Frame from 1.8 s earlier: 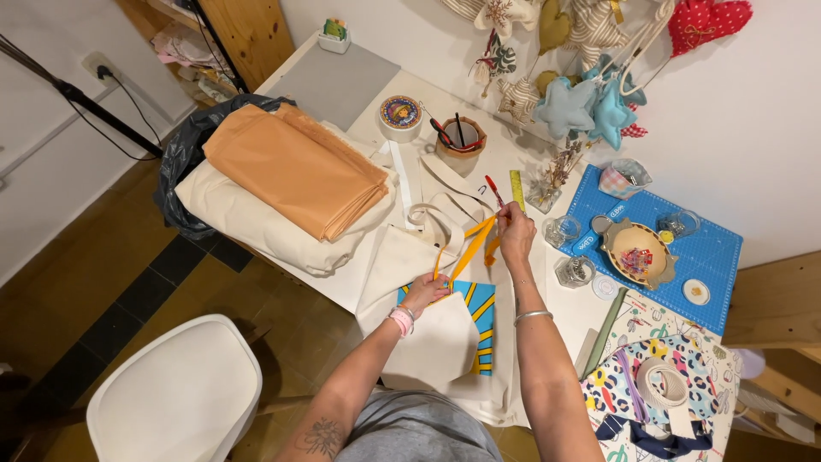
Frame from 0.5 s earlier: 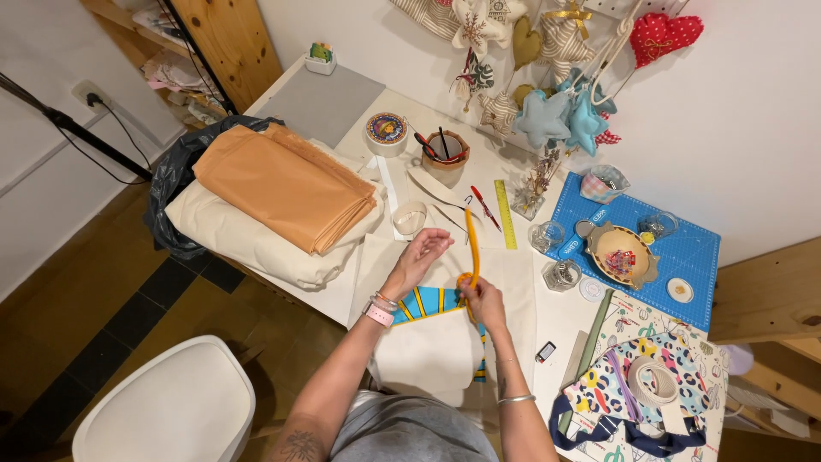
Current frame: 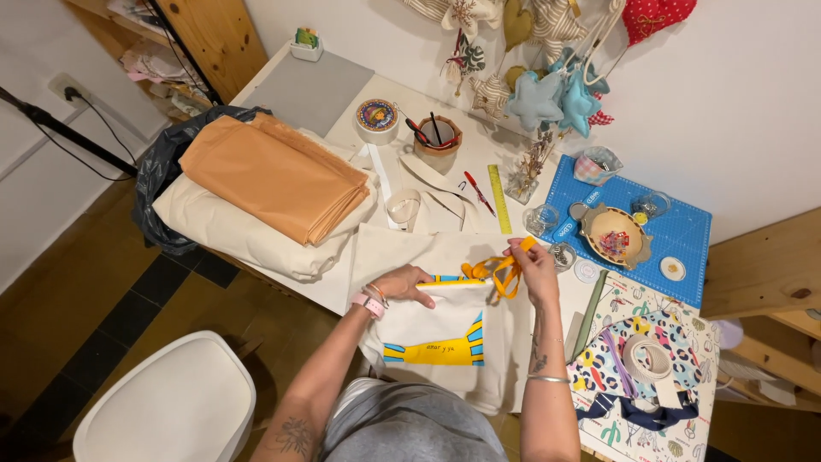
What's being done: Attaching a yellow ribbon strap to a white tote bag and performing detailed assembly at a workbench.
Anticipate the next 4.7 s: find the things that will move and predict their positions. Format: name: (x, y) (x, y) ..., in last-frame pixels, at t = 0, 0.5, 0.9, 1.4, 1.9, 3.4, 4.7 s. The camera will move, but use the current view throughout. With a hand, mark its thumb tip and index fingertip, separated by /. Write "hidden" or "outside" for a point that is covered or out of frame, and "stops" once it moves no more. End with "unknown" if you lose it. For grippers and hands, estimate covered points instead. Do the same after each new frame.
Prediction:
yellow ribbon strap: (500, 268) (507, 251) (509, 243) (488, 254) (471, 259) (478, 251) (539, 211)
white pouch with yellow zipper: (434, 312) (412, 289) (431, 299) (433, 288) stops
left hand: (434, 308)/(432, 297) (480, 272)/(479, 258) (497, 278)/(495, 268) (485, 267)/(484, 250) (453, 244)/(464, 237) (384, 208)/(397, 196) (509, 229)/(521, 233)
right hand: (512, 243)/(508, 239) (518, 230)/(511, 224) (537, 260)/(542, 268) (490, 261)/(491, 260) (488, 261)/(491, 257) (581, 272)/(576, 269) (529, 226)/(537, 209)

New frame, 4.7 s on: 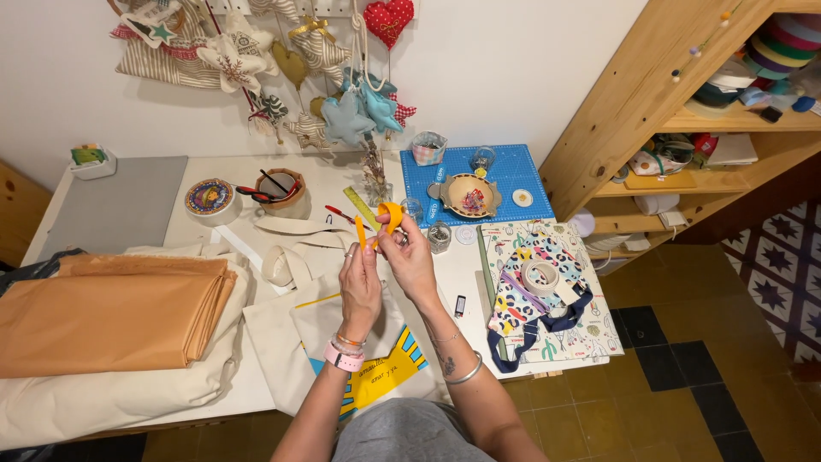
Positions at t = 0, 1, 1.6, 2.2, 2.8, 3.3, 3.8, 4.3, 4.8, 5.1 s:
yellow ribbon strap: (382, 218) (382, 230) (398, 232) (435, 226) (426, 197) (421, 191) (400, 188) (364, 196) (397, 188) (396, 189)
white pouch with yellow zipper: (336, 326) (336, 326) (351, 328) (355, 331) (350, 340) (349, 340) (356, 363) (369, 313) (338, 359) (360, 282)
left hand: (366, 245)/(381, 243) (381, 258)/(388, 252) (368, 275)/(377, 280) (386, 285)/(388, 282) (410, 226)/(410, 238) (393, 217)/(406, 228) (389, 223)/(395, 233) (354, 284)/(351, 292) (374, 303)/(355, 319) (337, 305)/(350, 287)
right hand: (382, 234)/(380, 217) (387, 245)/(367, 227) (410, 238)/(397, 226) (461, 197)/(460, 184) (440, 186)/(434, 179) (407, 204)/(412, 192) (377, 207)/(387, 194) (360, 136)/(374, 120) (411, 112)/(422, 104) (417, 118)/(427, 111)

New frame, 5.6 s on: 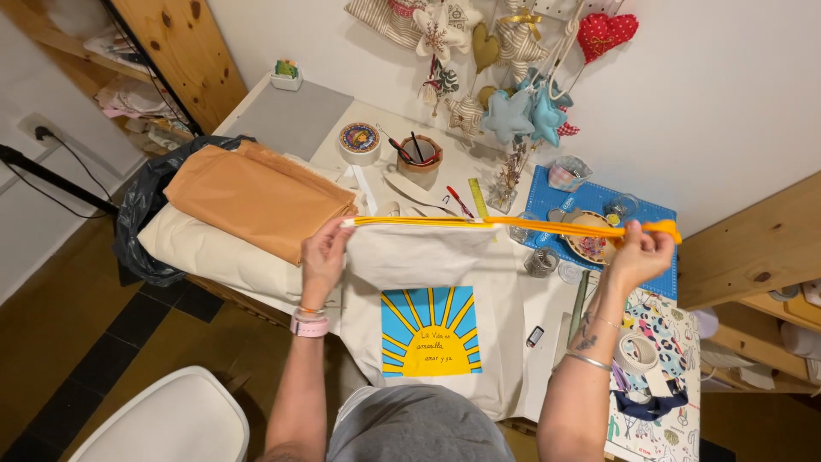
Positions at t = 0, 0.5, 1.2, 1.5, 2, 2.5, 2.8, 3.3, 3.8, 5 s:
yellow ribbon strap: (577, 230) (555, 220) (569, 248) (537, 269) (556, 286) (550, 266) (555, 269) (563, 290) (534, 234) (500, 256)
white pouch with yellow zipper: (421, 253) (442, 290) (430, 312) (434, 264) (433, 329) (468, 339) (457, 327) (409, 277) (418, 265) (468, 319)
left hand: (349, 231)/(355, 220) (395, 319)/(402, 302) (453, 278)/(453, 267) (407, 241)/(408, 229) (413, 254)/(418, 262) (478, 329)/(497, 312) (471, 282)/(471, 285) (361, 234)/(368, 236) (478, 294)/(481, 265) (490, 273)/(478, 285)
right hand: (635, 219)/(652, 222) (578, 185)/(599, 183) (621, 224)/(635, 213) (606, 271)/(615, 263) (618, 233)/(623, 228) (582, 226)/(587, 217) (616, 247)/(623, 239) (650, 274)/(657, 269) (563, 229)/(566, 220) (491, 273)/(488, 267)

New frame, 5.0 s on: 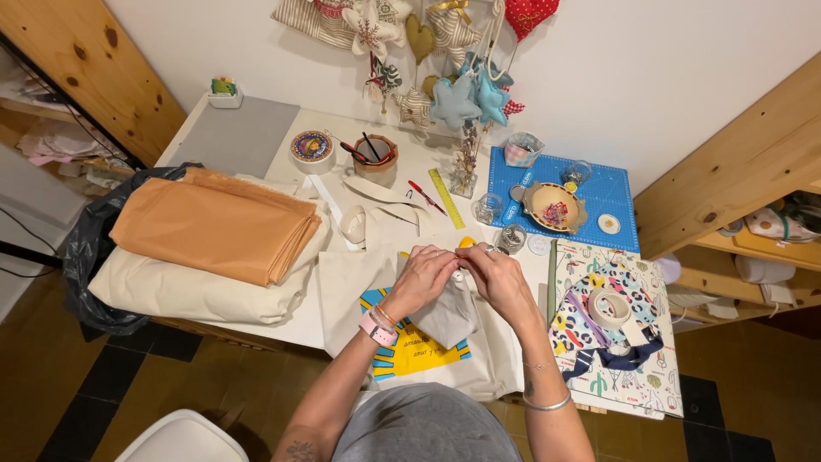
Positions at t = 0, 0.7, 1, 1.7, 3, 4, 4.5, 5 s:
yellow ribbon strap: (467, 244) (452, 252) (463, 267) (457, 287) (430, 246) (489, 259) (488, 252) (698, 348)
white pouch with yellow zipper: (446, 312) (442, 307) (438, 307) (413, 297) (429, 299) (425, 255) (413, 243) (413, 243)
left hand: (460, 263)/(451, 276) (451, 265)/(448, 266) (452, 269)/(449, 267) (441, 260)/(436, 260) (430, 257)/(428, 258) (420, 214)/(430, 197) (477, 245)/(483, 264) (695, 331)/(699, 349)
right hand: (461, 262)/(458, 257) (457, 269)/(458, 269) (467, 256)/(458, 253) (449, 247)/(452, 243) (453, 267)/(452, 270) (507, 256)/(513, 263) (496, 235)/(504, 252) (713, 344)/(702, 359)

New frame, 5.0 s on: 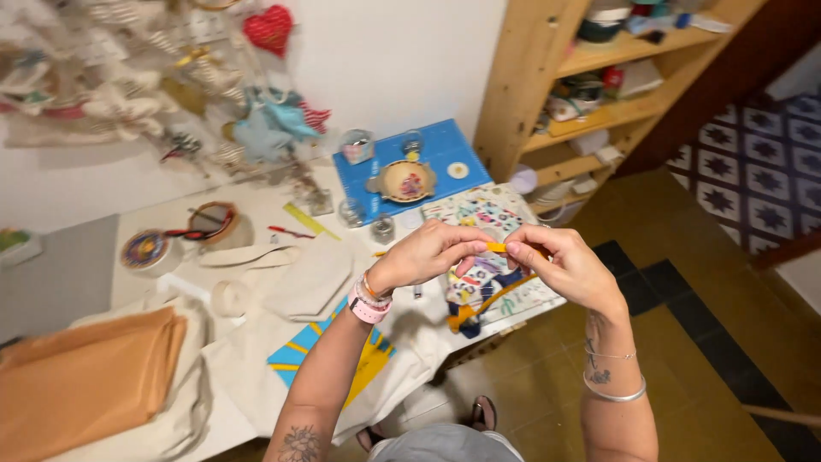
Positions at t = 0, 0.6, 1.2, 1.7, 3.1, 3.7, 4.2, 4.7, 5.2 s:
yellow ribbon strap: (496, 257) outside outside outside outside outside outside outside outside
left hand: (485, 246)/(497, 257) outside outside outside unknown
right hand: (505, 247)/(505, 263) outside outside outside outside outside outside outside outside

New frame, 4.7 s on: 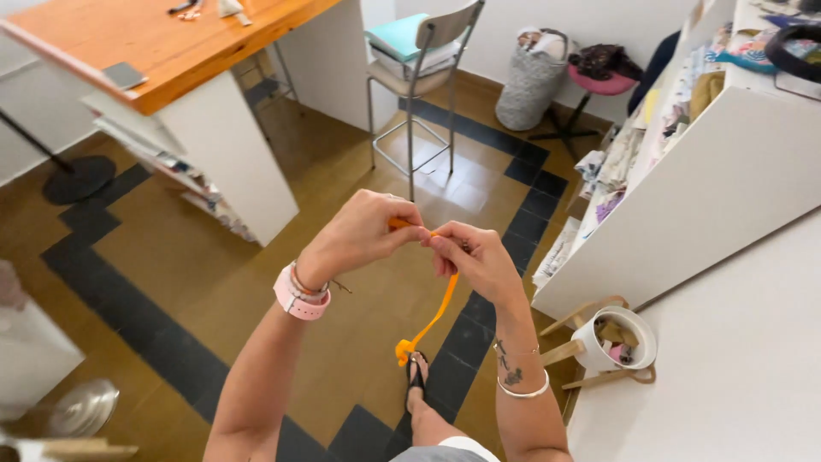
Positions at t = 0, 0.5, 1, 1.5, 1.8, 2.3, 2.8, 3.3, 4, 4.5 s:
yellow ribbon strap: (445, 295) (496, 69) outside outside outside outside outside outside (208, 42) (194, 55)
small glass jar: hidden outside outside outside outside outside outside outside outside (167, 4)
small metal hardware pieces: hidden hidden hidden hidden hidden outside outside outside outside (198, 24)
left hand: (425, 236)/(413, 241) (503, 17)/(508, 3) outside outside outside outside outside outside outside (173, 8)/outside
right hand: (434, 243)/(424, 250) (503, 42)/(492, 47) outside outside outside outside outside outside outside (193, 12)/(185, 17)

